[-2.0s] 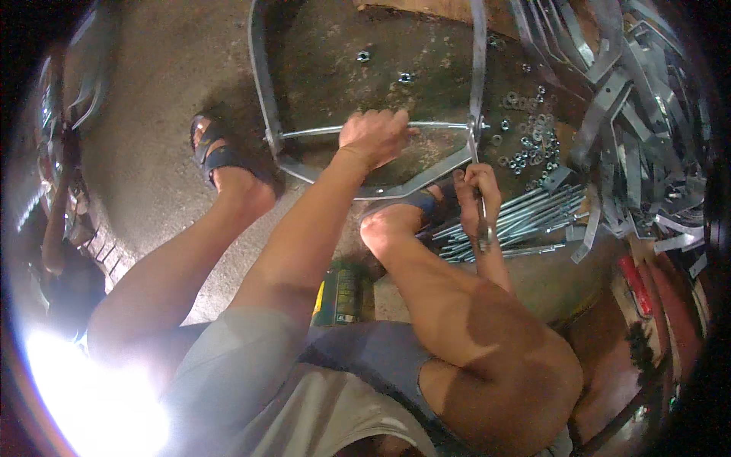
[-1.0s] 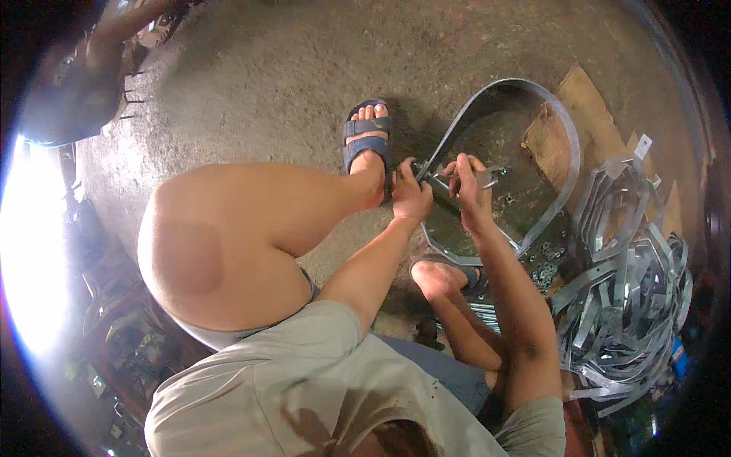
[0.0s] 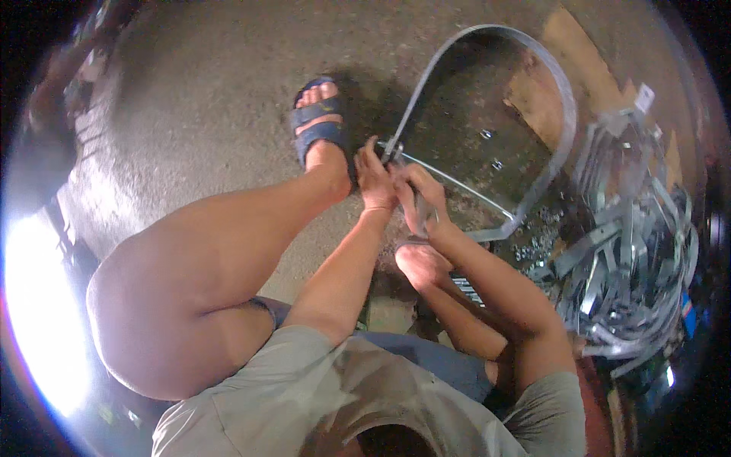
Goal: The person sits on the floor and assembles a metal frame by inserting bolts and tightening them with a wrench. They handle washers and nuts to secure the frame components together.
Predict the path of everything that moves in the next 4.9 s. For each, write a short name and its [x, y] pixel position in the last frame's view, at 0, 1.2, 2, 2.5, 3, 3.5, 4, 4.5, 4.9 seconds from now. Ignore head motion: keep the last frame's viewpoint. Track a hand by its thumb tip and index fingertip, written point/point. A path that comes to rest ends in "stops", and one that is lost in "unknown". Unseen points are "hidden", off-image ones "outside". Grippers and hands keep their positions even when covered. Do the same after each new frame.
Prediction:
silver open-ended wrench: [413, 197] [407, 102] [405, 94] [414, 101] [413, 96] [418, 122] [424, 96] [388, 202] [411, 96]
right hand: [392, 188]/[399, 179] [393, 76]/[398, 98] [387, 75]/[397, 96] [402, 69]/[407, 95] [399, 66]/[403, 85] [394, 109]/[400, 121] [413, 66]/[420, 86] [369, 185]/[380, 188] [392, 69]/[405, 95]

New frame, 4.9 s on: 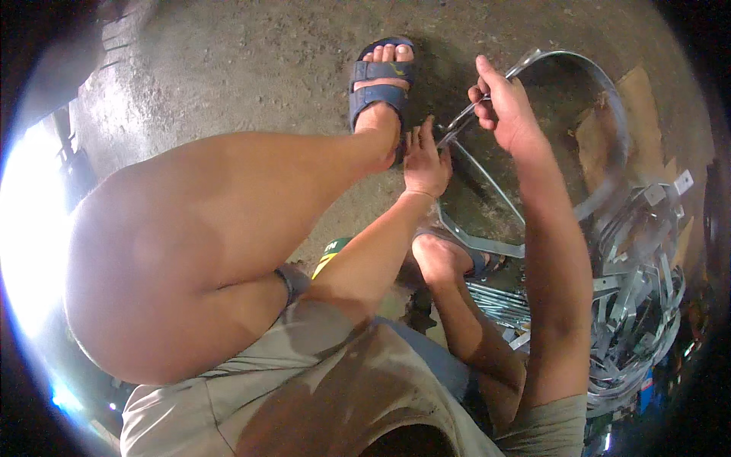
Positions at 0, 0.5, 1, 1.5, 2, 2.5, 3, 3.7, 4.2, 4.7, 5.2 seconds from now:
silver open-ended wrench: [491, 91] [499, 92] [488, 137] [501, 104] [499, 121] [474, 143] [470, 121] [439, 164] [462, 154] [487, 108] [440, 162]
U-shaped metal frame with cross bolt: [533, 154] [533, 155] [532, 152] [533, 154] [532, 153] [532, 149] [544, 146] [543, 142] [549, 144] [538, 143] [548, 148]
left hand: [444, 147]/[428, 118] [447, 148]/[431, 117] [445, 147]/[430, 115] [446, 149]/[431, 118] [449, 149]/[437, 119] [441, 147]/[433, 120] [447, 150]/[441, 123] [445, 143]/[440, 117] [444, 146]/[440, 121] [444, 147]/[440, 122] [442, 140]/[437, 114]
right hand: [482, 57]/[485, 87] [497, 64]/[498, 83] [470, 112]/[463, 133] [494, 72]/[495, 98] [488, 90]/[487, 120] [462, 109]/[465, 130] [453, 97]/[465, 120] [418, 152]/[430, 158] [452, 125]/[460, 137] [489, 78]/[489, 96] [431, 137]/[437, 151]

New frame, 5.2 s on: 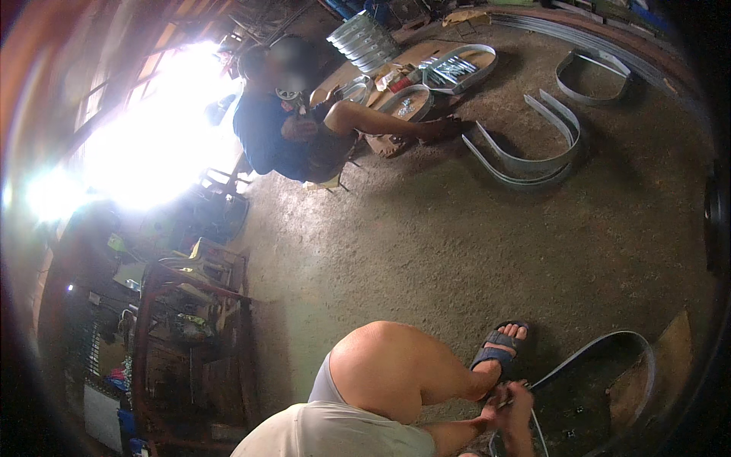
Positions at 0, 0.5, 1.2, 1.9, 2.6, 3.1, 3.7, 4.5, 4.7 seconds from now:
silver open-ended wrench: [509, 401] [563, 380] [556, 378] [567, 381] [555, 353] [564, 361] [525, 396] [513, 416] [557, 382]
U-shaped metal frame with cross bolt: [588, 400] [603, 380] [595, 383] [579, 407] stops
left hand: [517, 390]/[522, 372] [527, 368]/[526, 350] [528, 372]/[522, 356] [526, 399]/[516, 383] [527, 391]/[517, 376] [528, 391]/[519, 376] [530, 396]/[519, 375] stops
right hand: [511, 384]/[511, 394] [568, 359]/[560, 377] [560, 356]/[555, 373] [580, 359]/[568, 379] [560, 330]/[554, 346] [573, 337]/[564, 351] [527, 376]/[525, 387] [513, 403]/[517, 405] [559, 365]/[552, 379]

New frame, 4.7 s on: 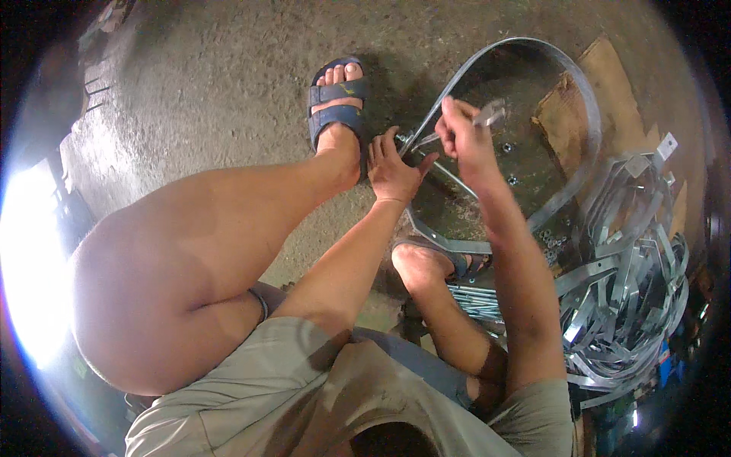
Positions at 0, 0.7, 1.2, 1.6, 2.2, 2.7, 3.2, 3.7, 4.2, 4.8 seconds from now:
silver open-ended wrench: [459, 127] [422, 202] [469, 128] [418, 200] [525, 126] [570, 259] [558, 226] [509, 276] [559, 227] [558, 245]
left hand: [436, 158]/[395, 129] [440, 159]/[400, 129] [437, 158]/[398, 130] [437, 157]/[401, 129] [434, 155]/[392, 127] [470, 204]/[478, 188] [495, 203]/[517, 181] [496, 208]/[521, 176] [492, 209]/[520, 178] [489, 206]/[516, 177]
right hand: [448, 102]/[448, 125] [404, 188]/[410, 189] [465, 98]/[461, 125] [406, 188]/[411, 189] [531, 93]/[522, 129] [580, 240]/[563, 253] [565, 204]/[551, 213] [505, 266]/[505, 274] [572, 205]/[558, 215] [567, 230]/[553, 243]

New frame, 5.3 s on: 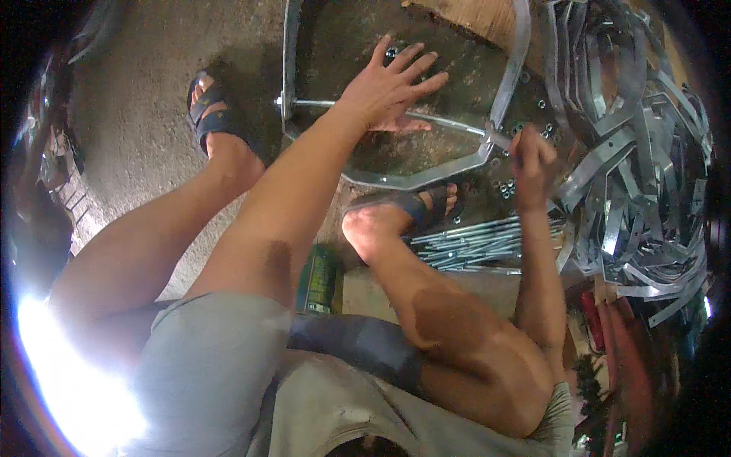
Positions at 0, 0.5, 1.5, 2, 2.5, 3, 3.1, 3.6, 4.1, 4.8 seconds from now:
silver open-ended wrench: [523, 153] [523, 129] [320, 120] [318, 58] [311, 143] [315, 144] [323, 122] [316, 139] [320, 135] [310, 159]
U-shaped metal frame with cross bolt: [400, 66] [397, 58] [399, 43] stops
left hand: [427, 128]/[447, 77] [389, 115]/[381, 68] [282, 103]/[278, 96] stops
right hand: [520, 131]/[515, 151] [540, 119]/[516, 139] [297, 124]/[311, 128] [297, 35]/[316, 62] [291, 143]/[300, 143] [292, 148]/[306, 143] [293, 119]/[312, 125] [292, 140]/[300, 135] [288, 131]/[302, 127] [290, 163]/[302, 151]

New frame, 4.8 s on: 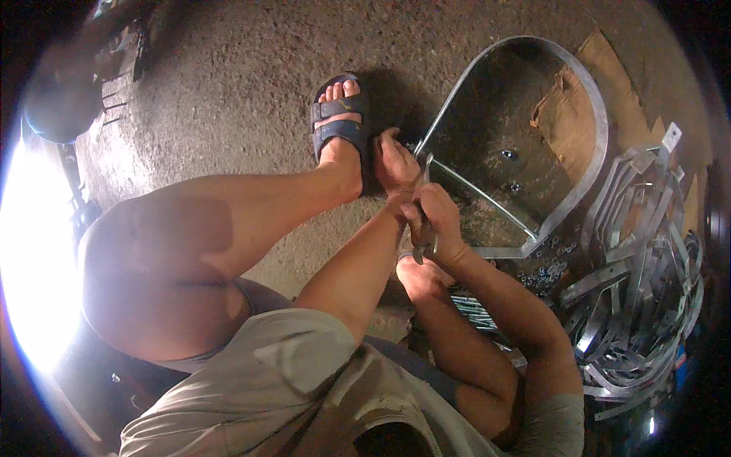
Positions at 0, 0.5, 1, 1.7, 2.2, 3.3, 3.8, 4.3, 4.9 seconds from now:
silver open-ended wrench: [424, 209] [428, 211] [431, 205] [585, 225] [569, 219] [500, 277] [499, 277] [557, 258] [499, 276]
U-shaped metal frame with cross bolt: [512, 146] [515, 147] [514, 147] [504, 148] [514, 154] [508, 159] stops
left hand: [398, 142]/[395, 128] [400, 145]/[398, 130] [398, 145]/[396, 131] [388, 143]/[387, 127] [452, 111]/[446, 79] [510, 86]/[511, 36] [512, 93]/[508, 36] [514, 93]/[509, 34] [505, 84]/[508, 35]
right hand: [406, 204]/[418, 199] [410, 203]/[420, 199] [414, 197]/[425, 197] [599, 202]/[580, 222] [578, 195]/[566, 212] [484, 280]/[490, 281] [483, 279]/[496, 284] [561, 236]/[548, 252] [482, 273]/[490, 282]

